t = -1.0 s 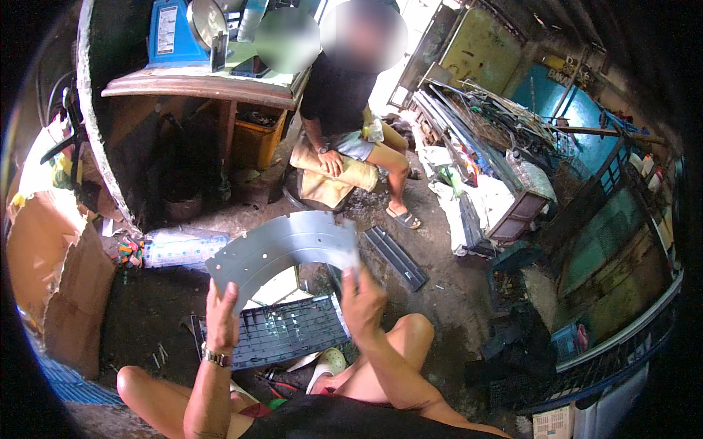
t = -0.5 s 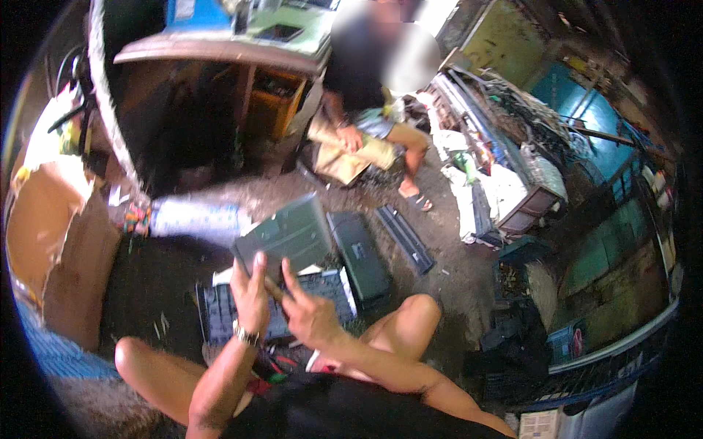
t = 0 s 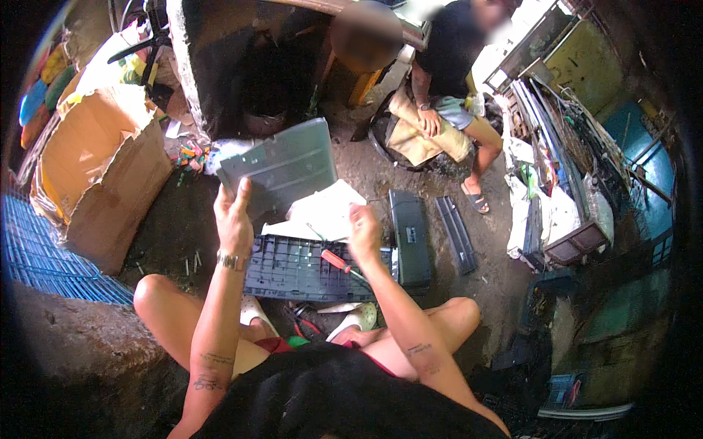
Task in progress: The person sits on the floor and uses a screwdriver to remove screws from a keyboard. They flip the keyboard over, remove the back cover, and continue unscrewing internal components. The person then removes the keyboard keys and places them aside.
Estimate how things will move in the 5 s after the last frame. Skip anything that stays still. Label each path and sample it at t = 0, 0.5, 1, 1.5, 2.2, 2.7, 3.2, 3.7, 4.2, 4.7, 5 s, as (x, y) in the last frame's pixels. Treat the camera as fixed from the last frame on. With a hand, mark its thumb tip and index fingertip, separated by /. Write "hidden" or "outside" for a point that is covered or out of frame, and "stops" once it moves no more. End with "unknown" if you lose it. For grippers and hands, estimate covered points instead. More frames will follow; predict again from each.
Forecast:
grey metal backing plate: (279, 168) (383, 229) (350, 195) (390, 285) (538, 247) hidden hidden hidden hidden hidden hidden
black keyboard casing: (308, 270) (308, 270) (308, 270) (308, 270) (308, 270) (308, 270) (308, 270) (309, 271) (317, 267) (260, 218) (124, 118)
red-handled screwdriver: (338, 262) (338, 262) (338, 262) (338, 262) (338, 262) (338, 262) (333, 259) (379, 252) (483, 188) (488, 263) (354, 225)
black keyboard cable: hidden hidden hidden hidden hidden hidden hidden hidden hidden (370, 267) (313, 261)
left hand: (249, 181)/(247, 169) (359, 263)/(369, 243) (299, 207)/(300, 190) (348, 258)/(345, 247) (262, 216)/(271, 214) (279, 222)/(282, 222) (265, 243)/(260, 234) (343, 307)/(340, 274) (338, 305)/(345, 276) (262, 232)/(274, 215) (124, 174)/(119, 167)
right hand: (348, 211)/(348, 209) (432, 191)/(402, 199) (576, 305)/(569, 298) (409, 302)/(406, 289) (562, 262)/(555, 264) (502, 295)/(507, 284) (340, 272)/(347, 258) (373, 255)/(384, 253) (458, 175)/(459, 178) (443, 245)/(453, 238) (337, 233)/(345, 220)

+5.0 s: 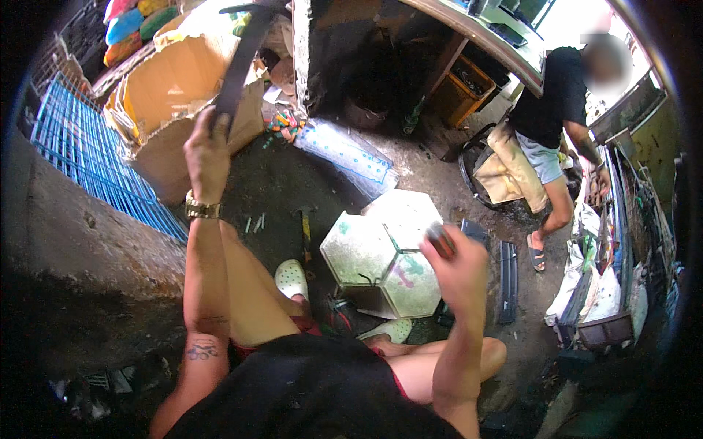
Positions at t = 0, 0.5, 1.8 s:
black keyboard casing: (242, 66) (315, 105) hidden
red-handled screwdriver: (442, 240) (413, 165) (477, 391)
left hand: (227, 118)/(222, 109) (267, 153)/(272, 133) (457, 195)/(480, 201)
right hand: (421, 243)/(432, 233) (391, 158)/(392, 160) (469, 386)/(469, 387)

